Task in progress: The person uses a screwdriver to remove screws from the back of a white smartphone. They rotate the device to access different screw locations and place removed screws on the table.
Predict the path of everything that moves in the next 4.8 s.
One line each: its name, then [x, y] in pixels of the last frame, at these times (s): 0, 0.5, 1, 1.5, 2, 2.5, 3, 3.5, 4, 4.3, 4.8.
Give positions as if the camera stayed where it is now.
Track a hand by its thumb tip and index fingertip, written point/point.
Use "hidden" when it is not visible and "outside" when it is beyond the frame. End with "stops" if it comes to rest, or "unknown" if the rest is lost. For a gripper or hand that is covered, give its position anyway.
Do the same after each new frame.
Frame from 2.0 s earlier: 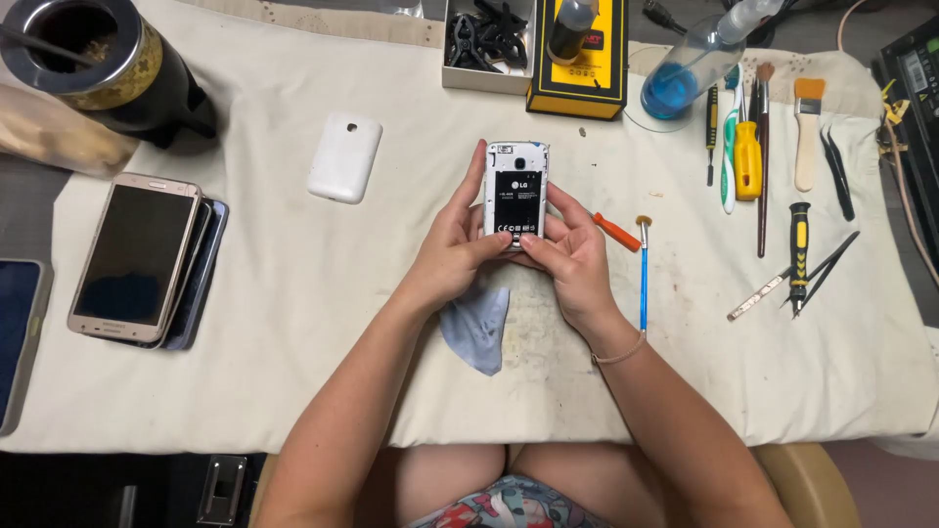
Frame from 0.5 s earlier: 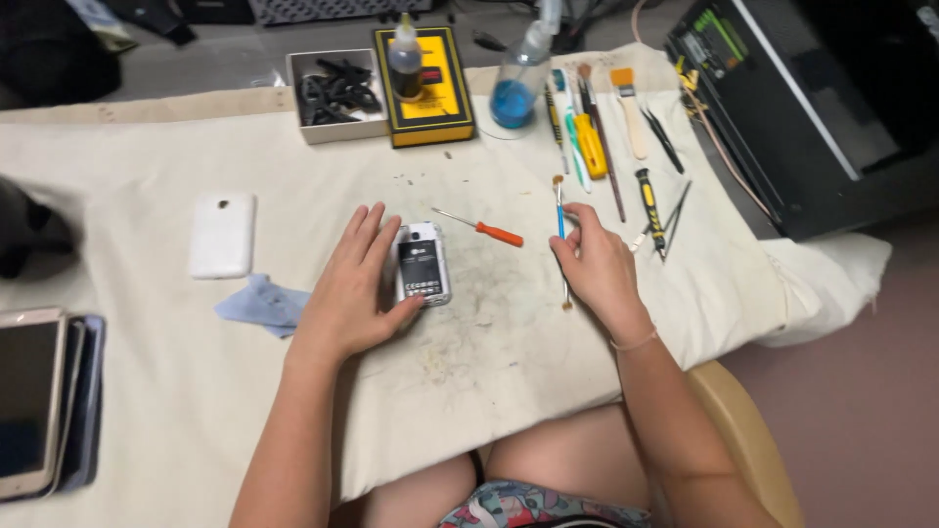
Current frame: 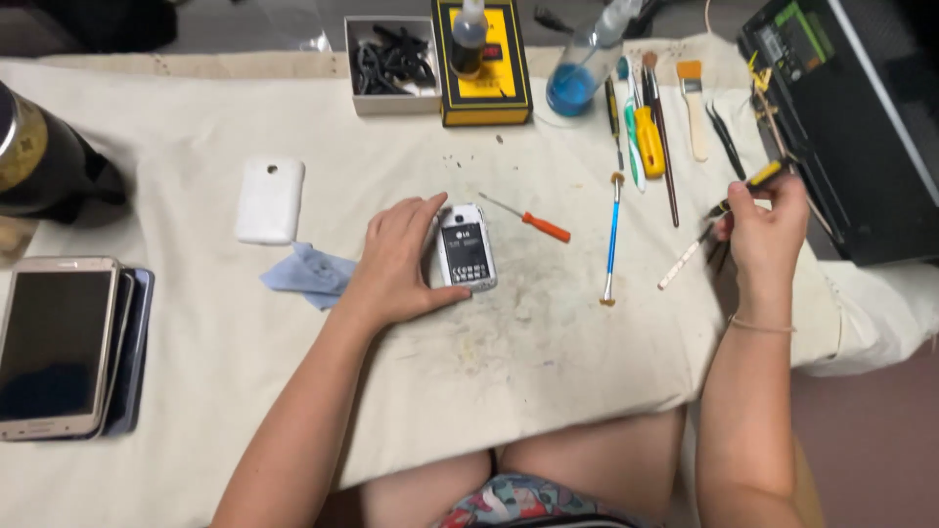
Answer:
white LG smartphone with exposed battery: [465, 246] [454, 252] [453, 249] [449, 239] stops
black and yellow precision screwdriver: [748, 188] [556, 194] [562, 193] [593, 180] [532, 145] [535, 146] [520, 155] [513, 176] [515, 174] stops
small orange screwdriver: [530, 220] [530, 220] [544, 193] [578, 180] [583, 191] stops
left hand: [468, 295]/[445, 199] [448, 301]/[430, 215] [445, 296]/[444, 218] [437, 272]/[424, 215] [440, 273]/[423, 223] [444, 264]/[422, 222] [450, 205]/[448, 178] [445, 204]/[446, 191] stops
right hand: [738, 181]/[756, 190] [557, 171]/[532, 160] [548, 193]/[551, 171] [590, 154]/[591, 132] [501, 142]/[492, 143] [504, 144]/[494, 149] [494, 152]/[486, 167] [476, 172]/[473, 179] [481, 170]/[476, 176] stops

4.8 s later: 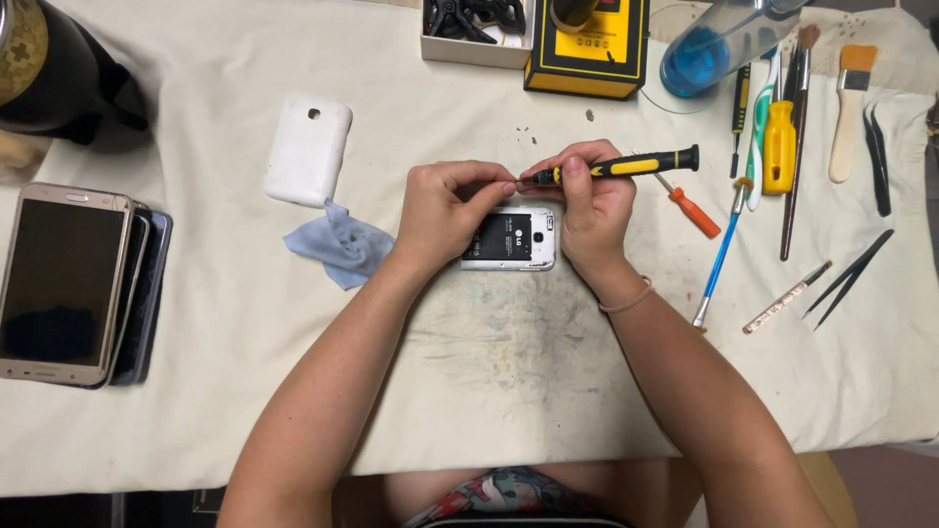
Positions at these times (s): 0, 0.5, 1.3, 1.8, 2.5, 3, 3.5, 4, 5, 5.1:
black and yellow precision screwdriver: [615, 167] [616, 156] [620, 153] [631, 148] [621, 153] [614, 151] [614, 159] [662, 179] [615, 186] [609, 168]
left hand: [511, 186]/[516, 178] [509, 185]/[512, 178] [517, 191]/[515, 169] [546, 252]/[532, 208] [545, 253]/[534, 209] [546, 252]/[534, 209] [546, 251]/[532, 208] [544, 270]/[531, 204] stops
right hand: [572, 158]/[560, 164] [566, 152]/[561, 159] [573, 146]/[573, 163] [581, 152]/[582, 177] [578, 159]/[578, 182] [566, 163]/[562, 179] [564, 166]/[559, 180] [610, 166]/[596, 185] [562, 179]/[556, 194] [561, 174]/[552, 187]

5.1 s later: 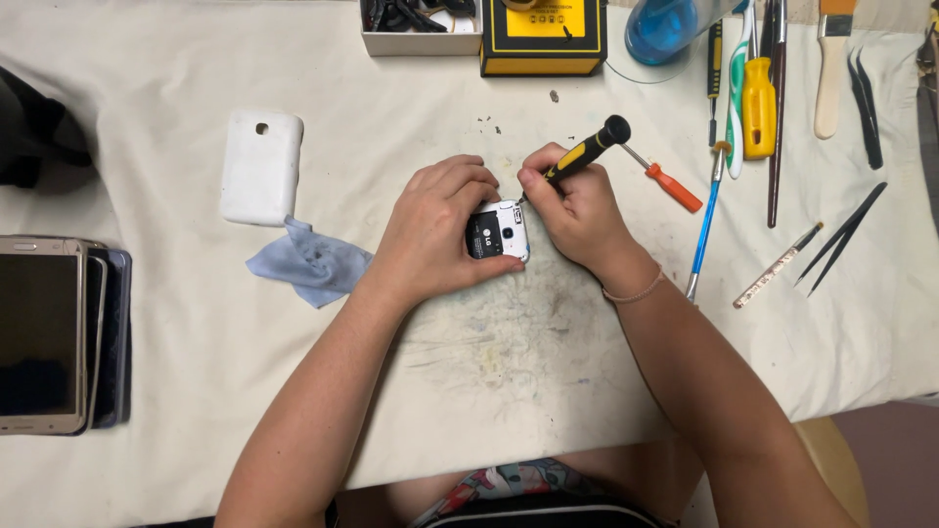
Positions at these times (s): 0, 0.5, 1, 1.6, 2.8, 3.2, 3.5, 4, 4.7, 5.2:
black and yellow precision screwdriver: [577, 157] [544, 154] [537, 157] [556, 173] [544, 181] [551, 182] [554, 180] [556, 182] [556, 190] [541, 172]
left hand: [520, 265]/[493, 203] [546, 183]/[545, 112] [557, 183]/[554, 133] [577, 208]/[590, 170] [508, 164]/[548, 189] [515, 169]/[567, 182] [525, 168]/[565, 179] [524, 163]/[562, 175] [552, 161]/[566, 190] [504, 160]/[543, 167]
right hand: [527, 168]/[519, 182] [506, 181]/[511, 188] [529, 182]/[537, 179] [536, 195]/[540, 161] [529, 193]/[539, 174] [526, 192]/[544, 177] [527, 191]/[546, 167] [530, 188]/[545, 164] [525, 197]/[535, 162] [527, 191]/[534, 171]

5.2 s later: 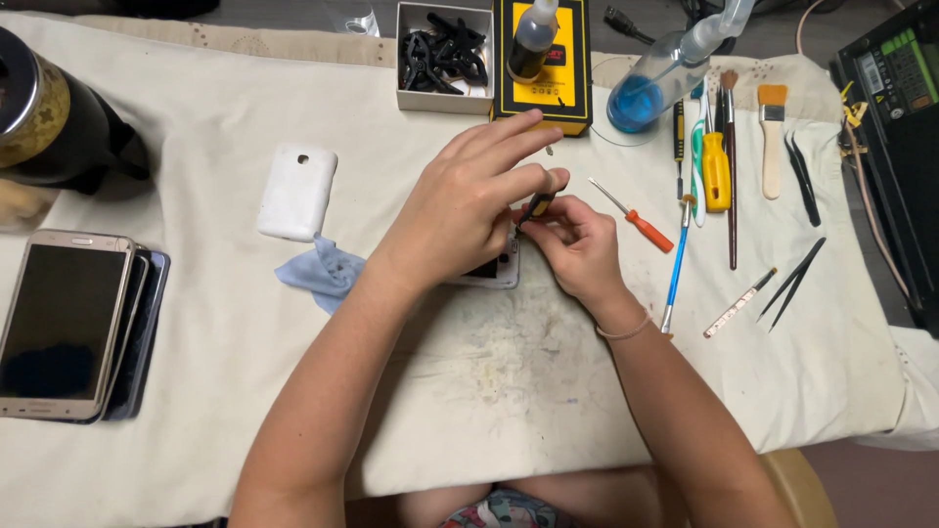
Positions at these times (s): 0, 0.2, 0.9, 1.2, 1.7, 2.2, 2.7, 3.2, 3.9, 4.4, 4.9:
white LG smartphone with exposed battery: [478, 263] [476, 243] [489, 192] [439, 170] [503, 252] [492, 253] [499, 254] stops
black and yellow precision screwdriver: [538, 204] [539, 199] [626, 207] [633, 191] [586, 185] [578, 191] [592, 191] [571, 208] stops
left hand: [510, 188]/[542, 193] [485, 193]/[553, 179] [499, 237]/[459, 142] [443, 209]/[390, 145] [498, 278]/[521, 266] [472, 299]/[457, 232] [490, 247]/[472, 201] [494, 236]/[494, 216] [491, 231]/[495, 224] [489, 229]/[492, 222] [487, 228]/[495, 216]
right hand: [525, 224]/[532, 208] [519, 228]/[537, 219] [603, 190]/[617, 190] [607, 174]/[613, 180] [554, 182]/[549, 169] [548, 187]/[542, 175] [548, 191]/[552, 175] [527, 210]/[531, 204] [527, 213]/[531, 206] stops

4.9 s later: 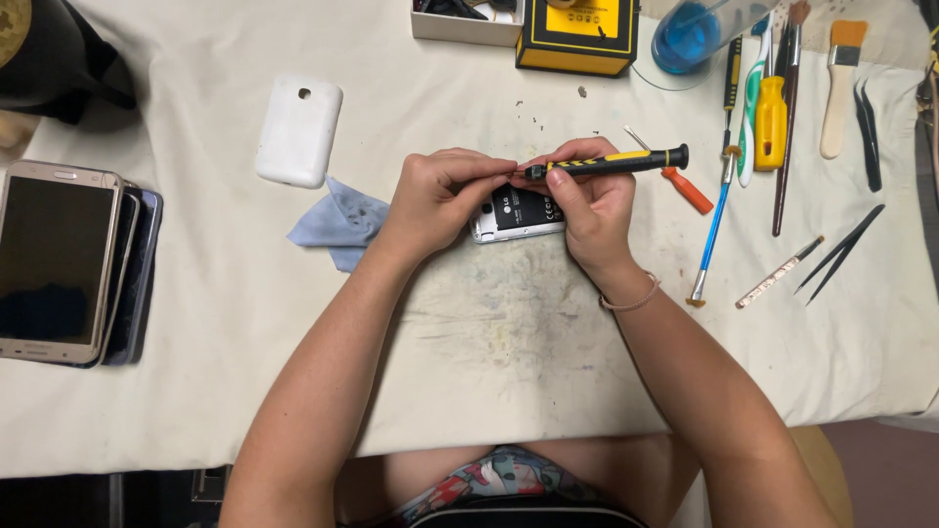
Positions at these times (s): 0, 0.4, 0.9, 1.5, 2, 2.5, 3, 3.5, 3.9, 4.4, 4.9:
white LG smartphone with exposed battery: [518, 210] [518, 210] [518, 210] [518, 210] [518, 210] [513, 208] [517, 203] [464, 207] [479, 211] [479, 211] [469, 224]
black and yellow precision screwdriver: [606, 163] [606, 164] [608, 161] [609, 166] [611, 156] [558, 201] [627, 187] [669, 201] [636, 182] [633, 184] [629, 166]
left hand: [506, 177]/[515, 163] [508, 179]/[515, 164] [507, 180]/[514, 166] [508, 181]/[514, 170] [488, 183]/[489, 114] [477, 251]/[475, 183] [475, 248]/[474, 186] [462, 160]/[470, 146] [466, 169]/[480, 153] [468, 171]/[478, 154] [482, 187]/[494, 164]
right hand: [553, 167]/[559, 157] [554, 167]/[558, 157] [557, 163]/[560, 157] [552, 165]/[560, 159] [562, 154]/[565, 158] [504, 213]/[508, 222] [574, 182]/[574, 182] [636, 182]/[631, 175] [590, 169]/[592, 168] [582, 175]/[586, 172] [591, 161]/[584, 166]

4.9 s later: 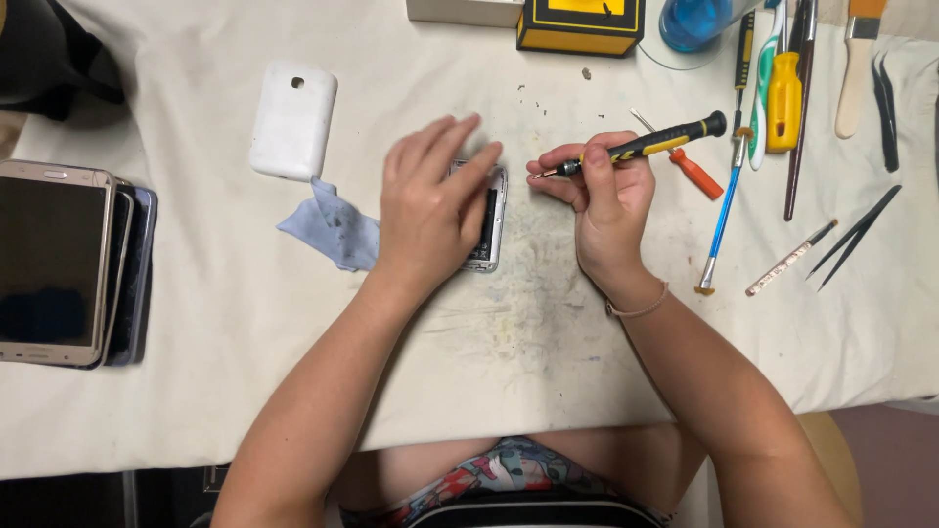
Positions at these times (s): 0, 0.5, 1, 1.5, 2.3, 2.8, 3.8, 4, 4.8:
white LG smartphone with exposed battery: [472, 216] [472, 216] [472, 216] [487, 204] [477, 195] [481, 194] [492, 194] stops
black and yellow precision screwdriver: [638, 148] [620, 151] [618, 177] [624, 141] [591, 158] [565, 164] [568, 168] [570, 171] [568, 163]
left hand: [485, 173]/[498, 149] [518, 191]/[526, 178] [511, 189]/[515, 181] [503, 228]/[516, 156] [489, 223]/[513, 156] [532, 183]/[565, 148] [504, 144]/[585, 152] [482, 168]/[586, 149] [517, 165]/[590, 144]
right hand: [599, 144]/[592, 150] [578, 150]/[575, 155] [545, 173]/[563, 176] [565, 147]/[573, 154] [539, 169]/[549, 175] [536, 192]/[551, 204] [533, 192]/[539, 141] [526, 187]/[547, 144] [510, 194]/[516, 166]

